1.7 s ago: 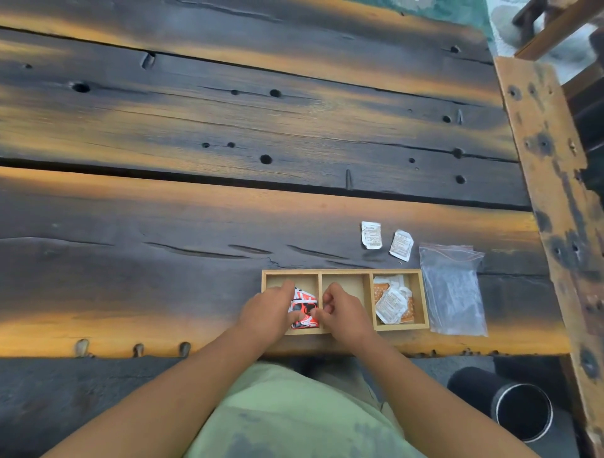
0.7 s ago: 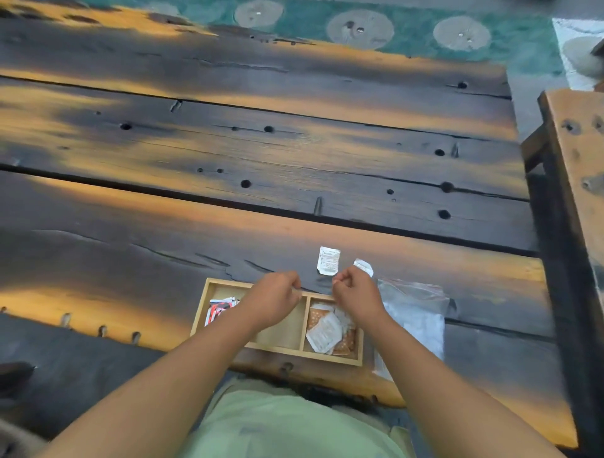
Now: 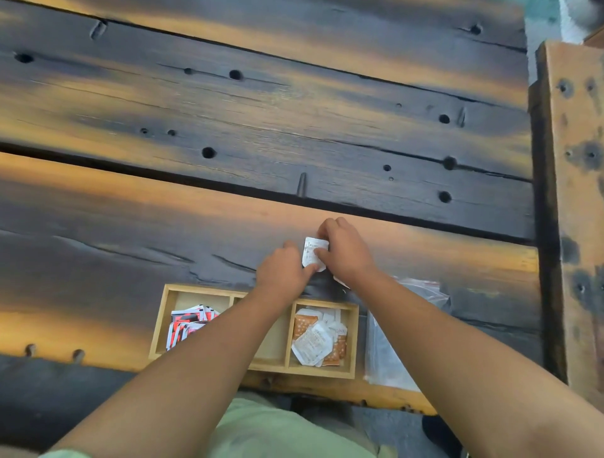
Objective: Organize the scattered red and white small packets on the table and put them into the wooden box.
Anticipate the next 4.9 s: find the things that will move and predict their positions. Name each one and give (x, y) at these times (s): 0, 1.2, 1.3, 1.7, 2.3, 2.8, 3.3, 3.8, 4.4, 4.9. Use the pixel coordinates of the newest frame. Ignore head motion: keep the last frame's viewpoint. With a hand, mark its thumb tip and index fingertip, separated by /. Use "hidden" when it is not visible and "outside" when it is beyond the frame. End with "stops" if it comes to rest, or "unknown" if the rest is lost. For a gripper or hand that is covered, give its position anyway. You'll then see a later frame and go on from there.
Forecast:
small white packet: (315, 253) (315, 294) (316, 307) (320, 329) (319, 353) (317, 353) (317, 353) (317, 353) (317, 353) hidden
small white packet: (341, 282) (341, 282) (341, 282) (341, 282) (341, 282) (341, 282) (349, 276) (348, 267) (337, 304) (320, 352)
left hand: (315, 262)/(292, 256) (306, 293)/(301, 290) (306, 305)/(300, 304) (312, 331)/(308, 331) (315, 347)/(311, 340) (307, 320)/(309, 324) (340, 279)/(337, 273) (343, 270)/(335, 270) (331, 295)/(332, 293) (316, 344)/(312, 345)
right hand: (320, 249)/(323, 235) (324, 294)/(338, 302) (326, 306)/(342, 313) (328, 334)/(338, 342) (329, 344)/(339, 344) (346, 315)/(351, 316) (354, 266)/(359, 256) (358, 254)/(361, 254) (343, 300)/(349, 301) (326, 343)/(337, 344)

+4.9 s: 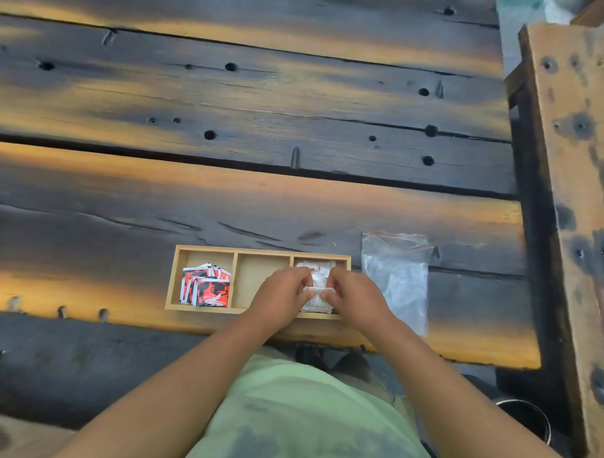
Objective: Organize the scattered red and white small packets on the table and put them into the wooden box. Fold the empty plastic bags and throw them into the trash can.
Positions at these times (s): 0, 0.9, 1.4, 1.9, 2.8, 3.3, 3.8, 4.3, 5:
clear plastic zip bags: (396, 281) (396, 281) (396, 281) (396, 281) (405, 287) (420, 291) (379, 275) (300, 280) (360, 312)
left hand: (313, 290)/(310, 289) (312, 288)/(307, 284) (301, 296)/(300, 288) (337, 307)/(329, 306) (382, 289)/(365, 277) (398, 286)/(388, 287) (350, 263)/(356, 260) (260, 259)/(273, 262) (282, 264)/(289, 282)
right hand: (322, 289)/(332, 289) (323, 290)/(332, 281) (330, 292)/(338, 282) (371, 319)/(380, 310) (423, 290)/(449, 294) (431, 292)/(443, 295) (402, 278)/(410, 279) (333, 273)/(328, 265) (410, 273)/(419, 271)

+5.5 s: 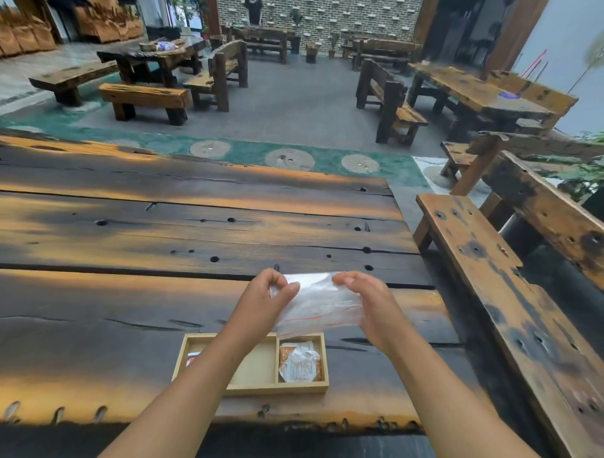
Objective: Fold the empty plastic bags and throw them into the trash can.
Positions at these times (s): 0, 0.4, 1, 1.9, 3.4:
clear plastic zip bags: (319, 303) (326, 307) (454, 388) outside outside
left hand: (298, 282)/(288, 289) (311, 306)/(299, 277) (432, 370)/(438, 365) outside outside
right hand: (342, 283)/(332, 284) (355, 324)/(363, 261) (485, 418)/(476, 401) outside outside

